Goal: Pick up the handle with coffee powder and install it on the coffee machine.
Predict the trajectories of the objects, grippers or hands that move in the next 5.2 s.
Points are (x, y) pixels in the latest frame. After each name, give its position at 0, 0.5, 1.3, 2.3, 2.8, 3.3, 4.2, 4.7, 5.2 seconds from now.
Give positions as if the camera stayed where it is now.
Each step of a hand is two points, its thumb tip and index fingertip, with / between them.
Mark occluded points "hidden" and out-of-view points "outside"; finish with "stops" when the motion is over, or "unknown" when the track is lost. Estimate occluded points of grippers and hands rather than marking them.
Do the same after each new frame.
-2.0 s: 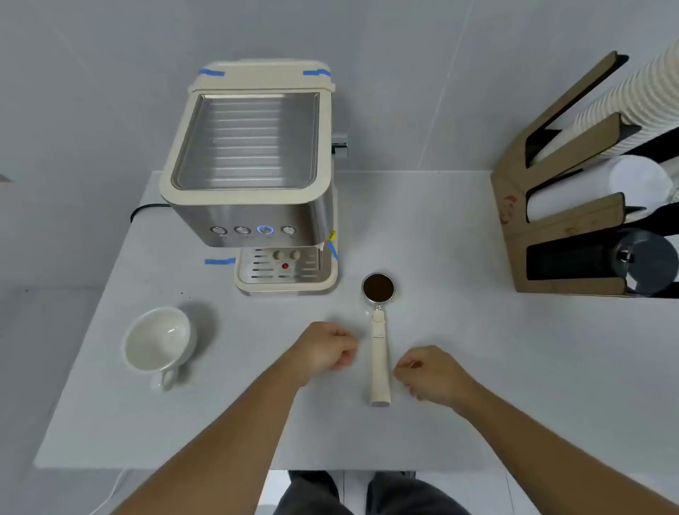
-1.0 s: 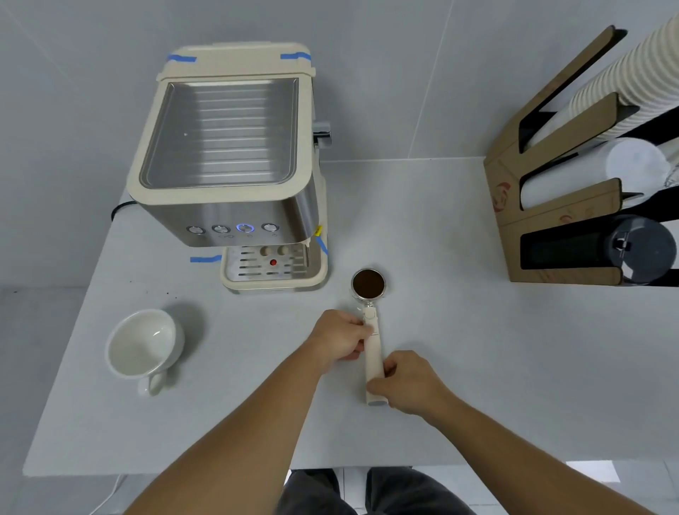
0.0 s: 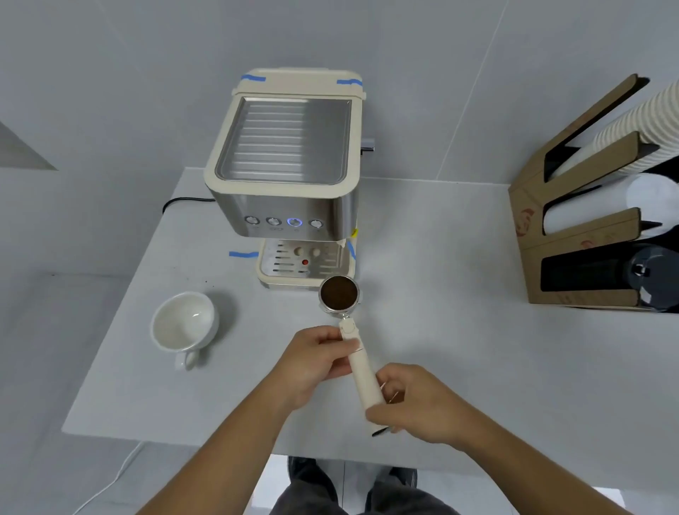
cream-handled portafilter: (355, 351) (301, 352) (272, 347) (284, 298) (275, 279) (268, 259) (235, 243) (238, 246) (229, 239)
left hand: (356, 344)/(358, 342) (303, 341)/(308, 337) (272, 330)/(277, 326) (292, 164)/(308, 140) (291, 160)/(319, 132) stops
right hand: (365, 416)/(368, 396) (306, 390)/(303, 383) (265, 384)/(264, 363) (269, 321)/(273, 307) (260, 303)/(260, 282) (245, 278)/(251, 262) (211, 242)/(236, 235) (214, 246)/(239, 235) (200, 239)/(226, 229)

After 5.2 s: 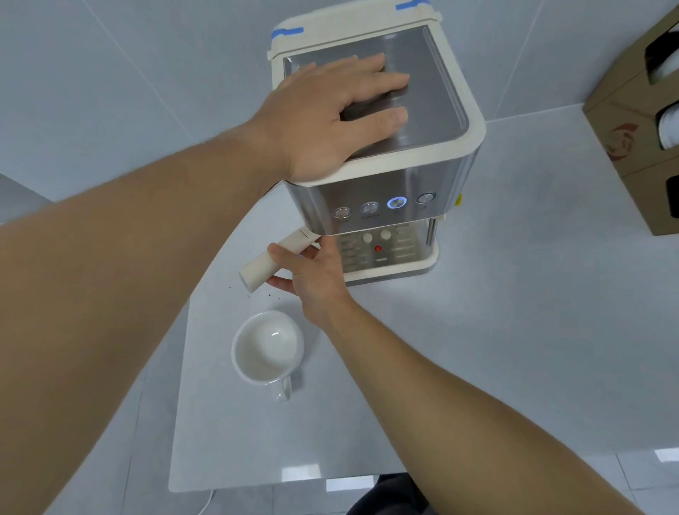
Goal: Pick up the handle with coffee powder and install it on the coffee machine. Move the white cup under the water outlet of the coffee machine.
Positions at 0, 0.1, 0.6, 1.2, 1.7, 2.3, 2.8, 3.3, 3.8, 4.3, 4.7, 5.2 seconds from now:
cream-handled portafilter: (298, 242) (298, 241) (302, 235) (306, 238) (346, 251) (371, 254) (385, 252) stops
left hand: (399, 112)/(403, 75) (398, 111)/(403, 76) (397, 106)/(403, 76) (399, 106)/(403, 77) (397, 114)/(403, 74) (419, 111)/(406, 71) (417, 113)/(404, 67) (418, 114)/(402, 66) (398, 133)/(386, 133) (225, 319)/(242, 314) (214, 409)/(225, 403) (232, 387)/(241, 379)
right hand: (267, 250)/(291, 232) (267, 249)/(291, 231) (283, 232)/(300, 222) (287, 240)/(308, 219) (319, 271)/(324, 240) (344, 281)/(346, 262) (372, 294)/(362, 272) (367, 289)/(368, 274) (400, 291)/(380, 279) (394, 338)/(386, 334) (348, 367)/(338, 363) (295, 352)/(296, 340)

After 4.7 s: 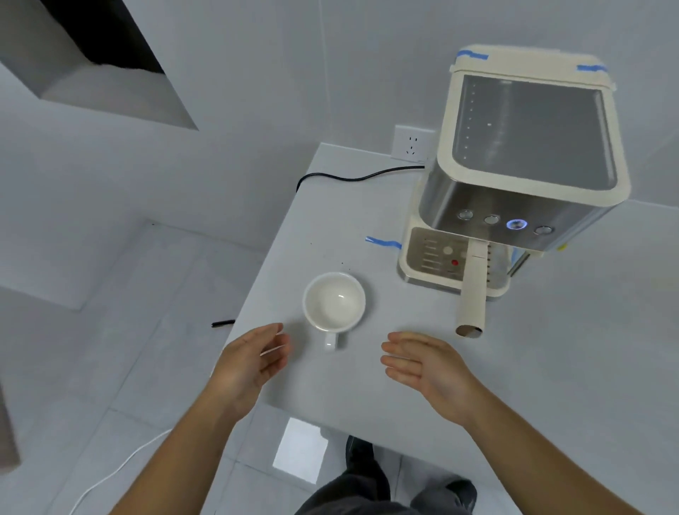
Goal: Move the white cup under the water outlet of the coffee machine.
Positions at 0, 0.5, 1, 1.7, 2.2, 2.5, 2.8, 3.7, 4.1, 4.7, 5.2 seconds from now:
white ceramic cup: (334, 303) (334, 303) (333, 304) (412, 335) (456, 321) (455, 304) (454, 285) (459, 254) (461, 249) stops
left hand: (279, 330)/(286, 330) (293, 321)/(299, 319) (305, 314)/(315, 309) (386, 352)/(391, 345) (423, 334)/(428, 329) (419, 315)/(425, 311) (419, 295)/(424, 294) (423, 247)/(429, 251) (424, 243)/(430, 246) (428, 243)/(428, 245) (412, 239)/(418, 243)
right hand: (398, 346)/(389, 340) (356, 316)/(358, 307) (356, 316)/(354, 300) (442, 348)/(429, 334) (481, 330)/(473, 309) (479, 317)/(470, 298) (478, 304)/(472, 290) (478, 286)/(473, 265) (481, 282)/(476, 264) (480, 278)/(478, 259) (490, 279)/(479, 272)

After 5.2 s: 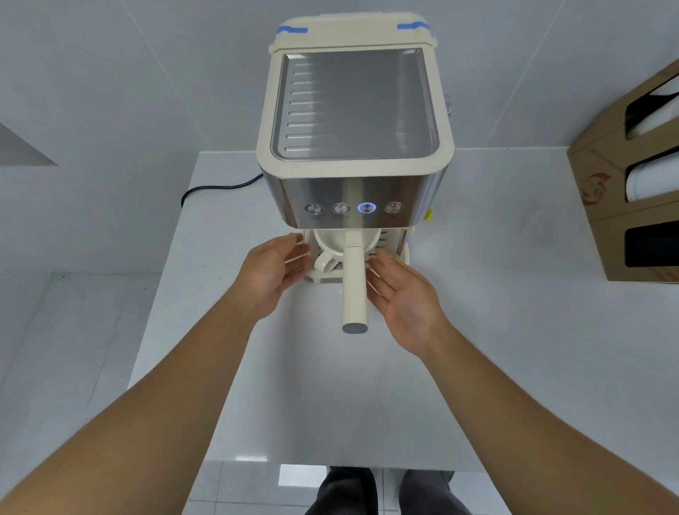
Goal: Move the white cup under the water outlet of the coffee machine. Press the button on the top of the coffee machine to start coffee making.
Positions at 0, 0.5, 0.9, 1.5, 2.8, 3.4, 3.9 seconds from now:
left hand: (296, 240)/(305, 242) (238, 242)/(254, 236) (228, 178)/(240, 157) (302, 148)/(307, 124) (313, 164)/(309, 106) (314, 163)/(310, 106) (320, 162)/(311, 137)
right hand: (381, 262)/(373, 257) (437, 242)/(414, 239) (447, 136)/(433, 128) (372, 174)/(360, 156) (365, 208)/(361, 152) (371, 184)/(359, 156) (380, 178)/(368, 152)

